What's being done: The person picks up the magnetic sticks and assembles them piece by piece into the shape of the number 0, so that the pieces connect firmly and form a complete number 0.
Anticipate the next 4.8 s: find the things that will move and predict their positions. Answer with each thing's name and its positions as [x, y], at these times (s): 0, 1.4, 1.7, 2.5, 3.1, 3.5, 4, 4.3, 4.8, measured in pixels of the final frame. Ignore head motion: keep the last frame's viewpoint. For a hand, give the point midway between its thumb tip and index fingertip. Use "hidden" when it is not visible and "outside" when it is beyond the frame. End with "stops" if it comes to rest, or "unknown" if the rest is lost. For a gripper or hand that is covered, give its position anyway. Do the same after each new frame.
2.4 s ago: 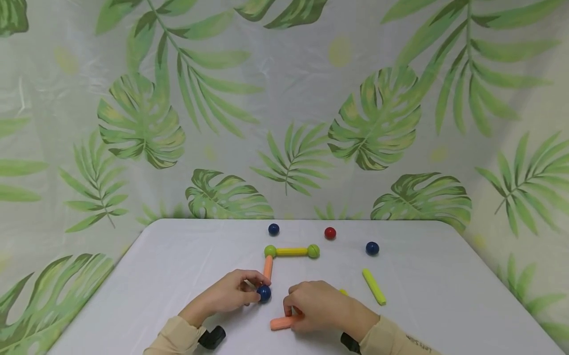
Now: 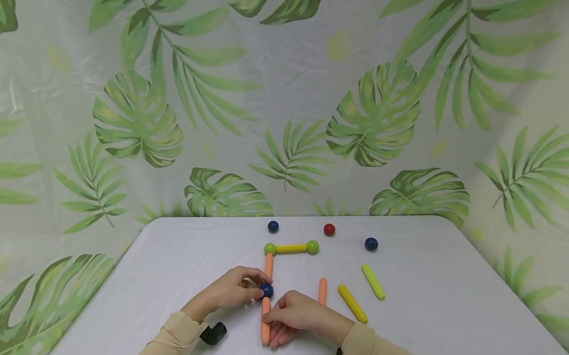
dark blue magnetic ball: [371, 244] [371, 244] [371, 244] [371, 244] [372, 245] [371, 246] [368, 248] [363, 251] [351, 259]
right hand: [268, 322] [296, 293] [327, 265] [376, 239] [374, 241] [373, 243] [370, 246] [364, 249] [351, 258]

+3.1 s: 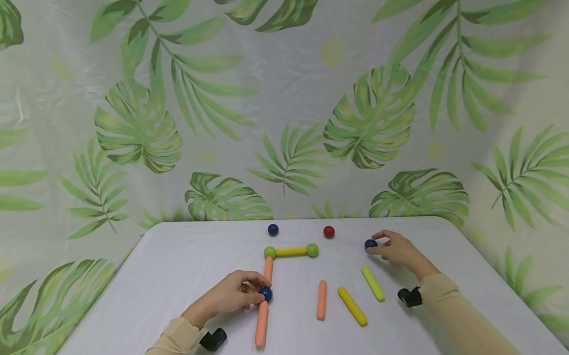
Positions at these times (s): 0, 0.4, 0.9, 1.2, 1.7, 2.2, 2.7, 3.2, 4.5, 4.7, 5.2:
dark blue magnetic ball: [371, 246] [370, 247] [367, 249] [362, 252] [349, 260] [330, 287] [308, 321] [295, 349] outside stops
right hand: [373, 242] [372, 244] [369, 247] [363, 250] [350, 260] [331, 287] [312, 320] [300, 347] outside stops

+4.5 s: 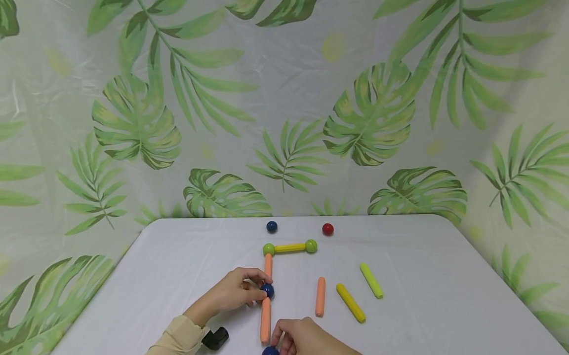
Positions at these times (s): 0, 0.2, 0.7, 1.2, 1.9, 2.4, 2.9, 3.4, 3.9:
left hand: [273, 288] [273, 288] [274, 287] [274, 288] [274, 288] [274, 290] [269, 302] [268, 319] [267, 337]
right hand: [279, 352] [278, 353] [278, 349] [278, 348] [277, 349] [294, 334] [315, 315] [327, 302] [334, 287]

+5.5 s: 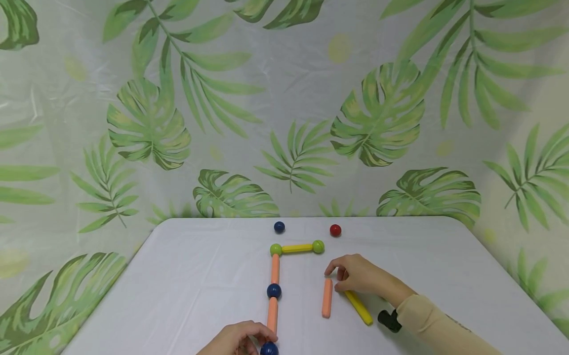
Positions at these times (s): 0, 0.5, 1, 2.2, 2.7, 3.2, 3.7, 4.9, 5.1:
orange magnetic stick: [327, 298] [327, 297] [320, 302] [311, 304] [311, 340] [303, 351] [300, 351] stops
right hand: [334, 282] [331, 284] [331, 291] [323, 303] [325, 339] [322, 354] [317, 353] [319, 340] [317, 319]

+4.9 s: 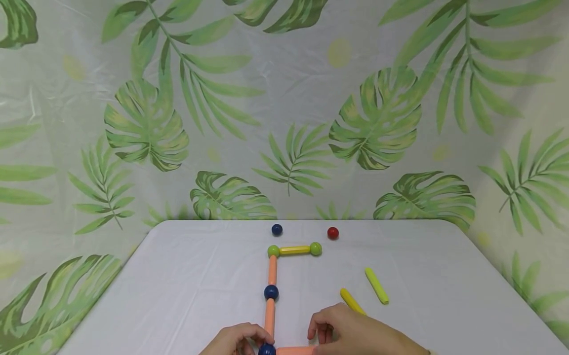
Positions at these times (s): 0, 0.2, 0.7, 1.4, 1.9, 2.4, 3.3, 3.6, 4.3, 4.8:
red magnetic ball: [333, 233] [333, 233] [333, 233] [333, 233] [332, 232] [332, 233] [335, 244] [337, 258] [335, 300] [338, 327]
right hand: [317, 343] [315, 322] [331, 252] [334, 229] [335, 231] [333, 233] [337, 245] [339, 260] [337, 301] [341, 326]

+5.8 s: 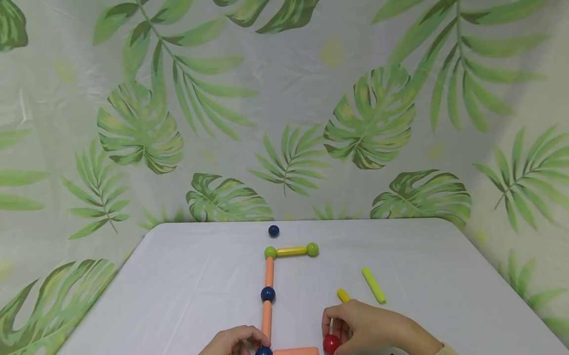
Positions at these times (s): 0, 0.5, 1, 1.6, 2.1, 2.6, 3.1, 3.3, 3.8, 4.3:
yellow magnetic stick: [343, 296] [343, 296] [343, 296] [343, 296] [343, 296] [343, 296] [355, 303] [355, 302] [351, 301] [336, 301]
left hand: [271, 350] [271, 350] [271, 350] [271, 352] [280, 341] [298, 344] [308, 349] stops
right hand: [334, 343] [332, 345] [329, 346] [334, 337] [349, 305] [355, 299] [354, 303] [354, 304] [351, 302] [337, 301]

